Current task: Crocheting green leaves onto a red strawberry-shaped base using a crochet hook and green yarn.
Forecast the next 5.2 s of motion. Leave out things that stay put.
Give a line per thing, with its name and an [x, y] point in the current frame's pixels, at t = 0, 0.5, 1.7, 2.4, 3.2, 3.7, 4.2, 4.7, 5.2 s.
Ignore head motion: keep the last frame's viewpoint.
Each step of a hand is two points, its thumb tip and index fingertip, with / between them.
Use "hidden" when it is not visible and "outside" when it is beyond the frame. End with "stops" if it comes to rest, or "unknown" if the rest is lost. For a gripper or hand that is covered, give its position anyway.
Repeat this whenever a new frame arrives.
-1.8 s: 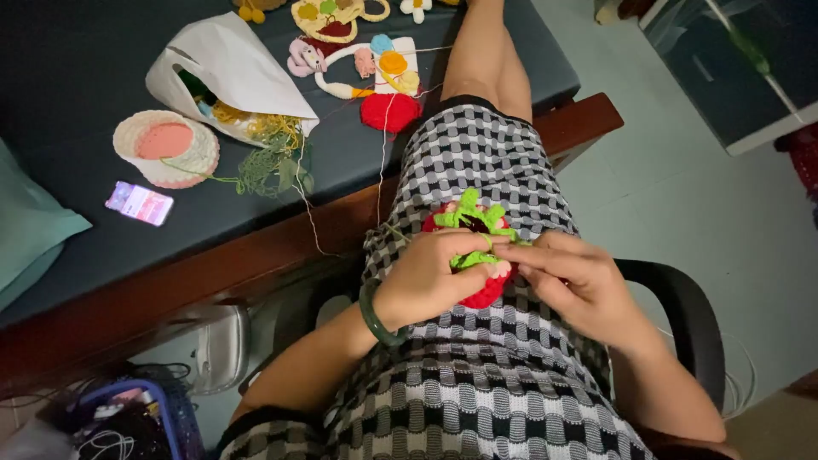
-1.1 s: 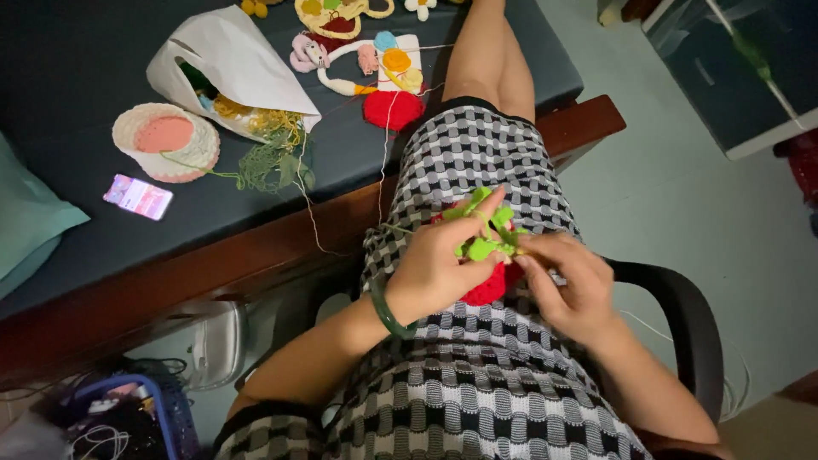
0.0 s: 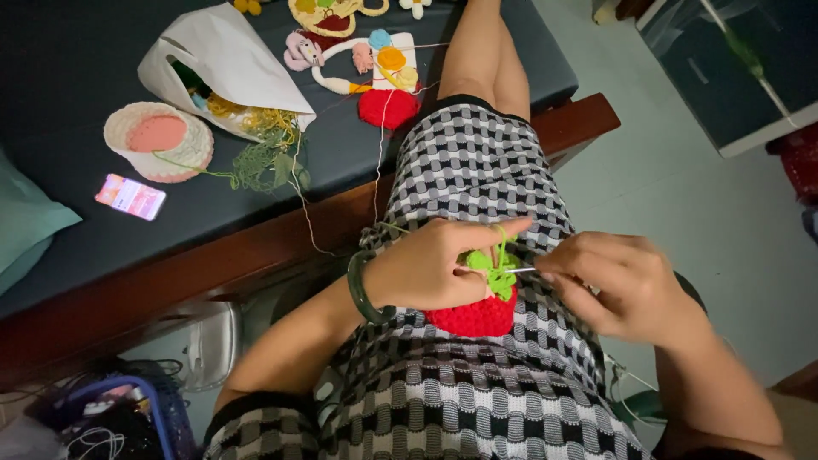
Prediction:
red crochet strawberry with green leaves: [477, 286] [484, 219] [468, 241] [458, 245] [455, 241] [447, 245] stops
yellow-handled crochet hook: [528, 270] [522, 223] [506, 262] hidden hidden [487, 271] hidden hidden hidden
bright green yarn strand: [501, 235] [490, 199] [490, 239] [475, 241] [473, 235] [462, 249] [461, 252] [458, 249] [455, 243]
left hand: [478, 274]/[529, 225] [485, 231]/[511, 186] [474, 266]/[506, 230] [464, 272]/[495, 230] [469, 270]/[489, 230] [461, 273]/[473, 255] [457, 274]/[476, 248] [458, 271]/[472, 246] [456, 266]/[467, 242]
right hand: [551, 275]/[540, 273] [531, 229]/[506, 210] [541, 270]/[506, 257] [537, 284]/[500, 271] [523, 284]/[491, 268] [506, 284]/[486, 278] [504, 292]/[482, 284] [504, 294]/[479, 282] [501, 288]/[473, 272]

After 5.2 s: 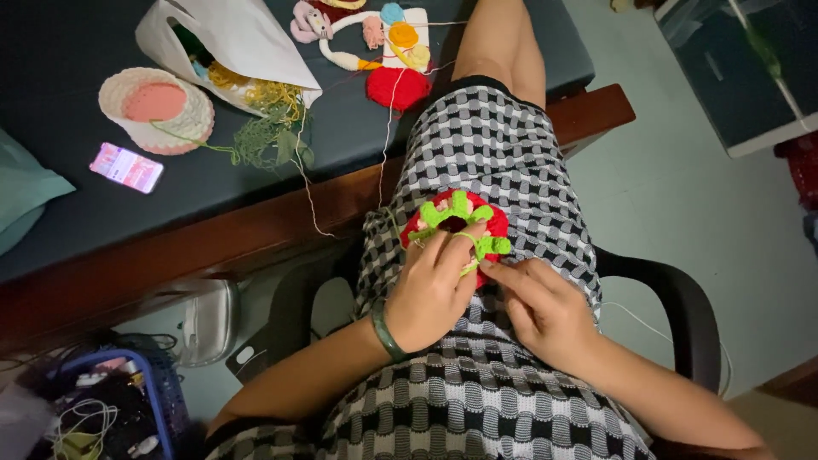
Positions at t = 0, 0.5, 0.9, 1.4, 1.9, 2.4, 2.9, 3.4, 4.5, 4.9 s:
red crochet strawberry with green leaves: [456, 238] [463, 232] [470, 241] [479, 233] [476, 237] [495, 254] [492, 289] [501, 284] [496, 258] [487, 259]
yellow-handled crochet hook: hidden hidden hidden [513, 262] [523, 265] [528, 260] [535, 273] [567, 286] [564, 281] [554, 277]
bright green yarn strand: [468, 238] [468, 244] [467, 230] [497, 228] [503, 235] [488, 219] [527, 230] [537, 248] [503, 253] [494, 252]
left hand: [468, 261]/[480, 237] [482, 257]/[492, 230] [491, 265]/[484, 219] [483, 262]/[516, 228] [492, 268]/[526, 235] [509, 274]/[513, 180] [501, 289]/[562, 200] [506, 305]/[581, 236] [499, 276]/[533, 219] [497, 273]/[524, 224]
right hand: [512, 286]/[484, 268] [506, 272]/[494, 262] [509, 270]/[498, 257] [546, 272]/[516, 261] [531, 278]/[509, 258] [522, 273]/[529, 250] [558, 277]/[546, 271] [574, 287]/[569, 295] [571, 289]/[530, 277] [555, 290]/[526, 271]

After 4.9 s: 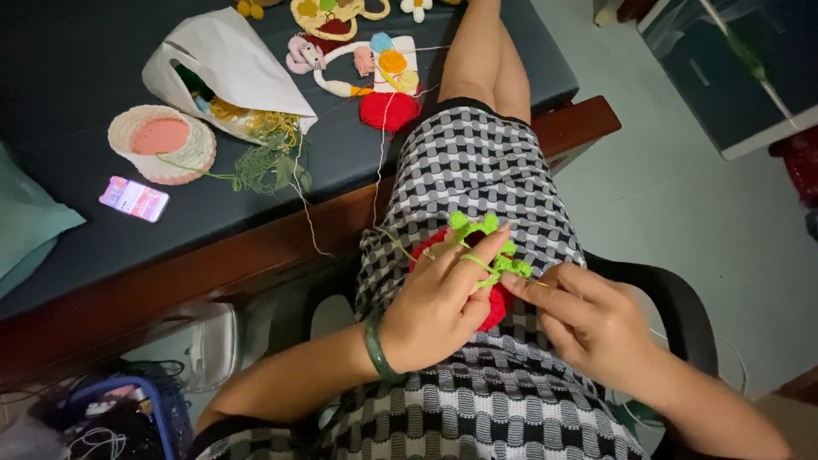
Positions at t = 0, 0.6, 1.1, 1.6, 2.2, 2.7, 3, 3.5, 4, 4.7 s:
left hand: [481, 281]/[502, 233] [478, 285]/[499, 236] [478, 286]/[500, 243] [481, 285]/[504, 248] [477, 280]/[490, 235] [477, 280]/[479, 267] [475, 281]/[486, 243] [479, 284]/[497, 237] [480, 283]/[500, 241] [475, 285]/[494, 248]
right hand: [539, 296]/[509, 278] [536, 303]/[506, 280] [531, 303]/[504, 282] [533, 303]/[502, 286] [533, 299]/[503, 277] [536, 297]/[504, 277] [531, 298]/[502, 277] [529, 301]/[503, 285] [522, 303]/[505, 283] [522, 304]/[501, 281]

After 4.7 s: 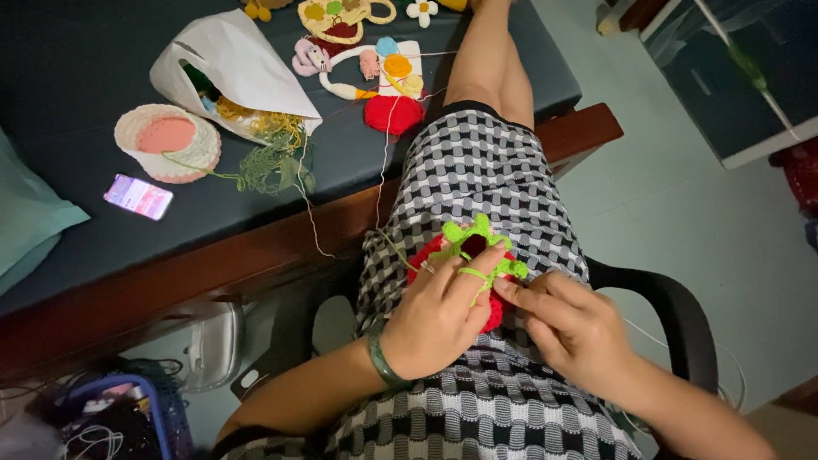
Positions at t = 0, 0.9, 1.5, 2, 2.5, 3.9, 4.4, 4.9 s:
red crochet strawberry with green leaves: [467, 270] [465, 269] [481, 273] [484, 279] [485, 286] [475, 269] [485, 282] [484, 285]
yellow-handled crochet hook: hidden hidden [506, 280] [527, 274] [528, 289] [525, 297] [524, 277] [523, 276]
bright green yarn strand: [473, 272] [470, 273] [463, 242] [469, 240] [485, 242] [485, 257] [485, 234] [485, 237]
left hand: [479, 288]/[498, 251] [479, 288]/[496, 251] [483, 278]/[480, 222] [484, 286]/[483, 215] [491, 291]/[510, 226] [501, 278]/[513, 236] [489, 286]/[510, 199] [490, 290]/[516, 202]
right hand: [525, 308]/[505, 285] [523, 306]/[503, 285] [509, 285]/[508, 276] [536, 287]/[511, 274] [541, 299]/[518, 287] [528, 279]/[518, 262] [520, 283]/[527, 269] [534, 281]/[529, 276]

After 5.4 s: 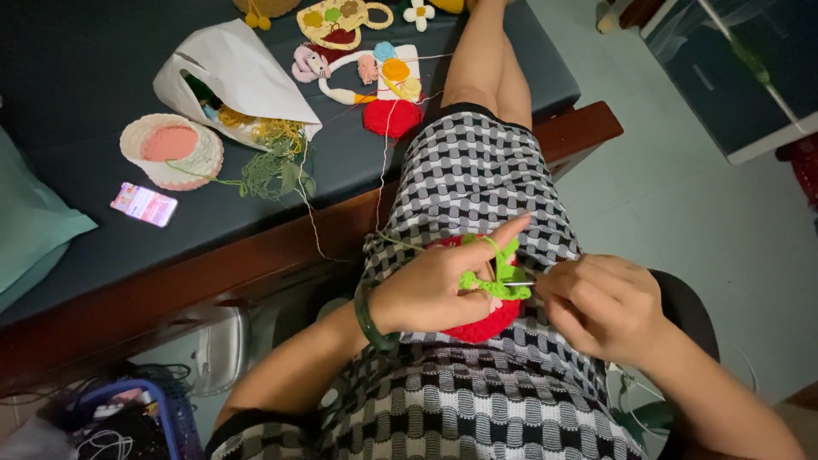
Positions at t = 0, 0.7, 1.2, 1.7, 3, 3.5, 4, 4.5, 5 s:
red crochet strawberry with green leaves: [483, 289] [477, 276] [449, 245] stops
yellow-handled crochet hook: [524, 284] [526, 283] [505, 258] [508, 270] [512, 277] [504, 274] hidden hidden hidden
bright green yarn strand: [492, 244] [496, 246] [480, 233] [462, 261] [459, 261] [462, 270] stops
left hand: [482, 291]/[527, 210] [497, 287]/[528, 218] [475, 253]/[499, 235] [455, 279]/[486, 229] [462, 276]/[478, 227] [463, 273]/[486, 235] stops
right hand: [546, 289]/[540, 288] [534, 288]/[506, 266] [514, 267]/[491, 252] [528, 288]/[504, 283] [522, 295]/[502, 293] [518, 295]/[495, 288] [515, 290]/[494, 286] [516, 291]/[493, 289] [509, 294]/[493, 289]

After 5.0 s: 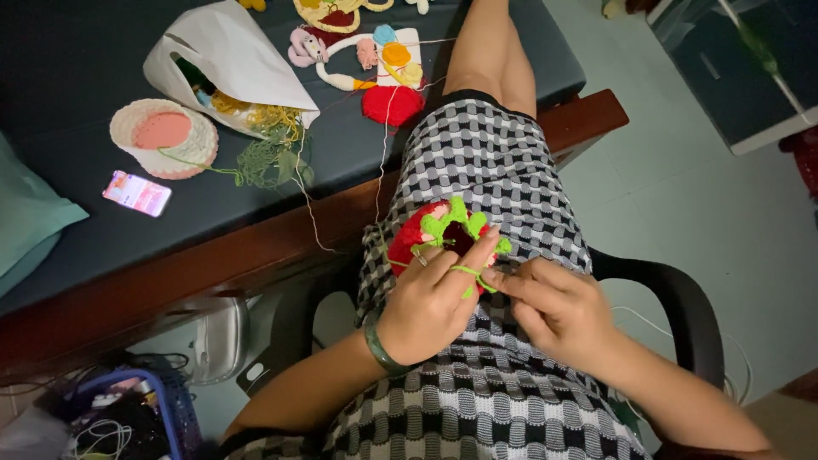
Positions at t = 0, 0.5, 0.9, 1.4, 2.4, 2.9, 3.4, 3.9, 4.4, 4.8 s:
red crochet strawberry with green leaves: [447, 244] [449, 245] [451, 244] [450, 244] [451, 248] [452, 244] [458, 249] [470, 259] stops
yellow-handled crochet hook: hidden hidden hidden [525, 283] [524, 283] hidden hidden hidden [512, 268] [511, 279]
bright green yarn strand: [467, 270] [465, 269] [465, 290] [467, 293] [465, 283] [459, 287] [456, 287] [446, 234] [457, 244] [467, 248]
left hand: [467, 270]/[494, 236] [467, 271]/[489, 233] [469, 277]/[498, 250] [468, 275]/[500, 249] [474, 275]/[497, 249] [471, 269]/[491, 251] [477, 265]/[483, 243] [478, 279]/[460, 206] [474, 281]/[490, 207] [493, 283]/[506, 212]
right hand: [513, 291]/[497, 286] [515, 289]/[494, 280] [521, 291]/[500, 293] [524, 295]/[498, 288] [519, 304]/[494, 280] [510, 287]/[494, 278] [502, 284]/[500, 291] [509, 276]/[496, 262] [538, 285]/[504, 270] [524, 287]/[500, 272]

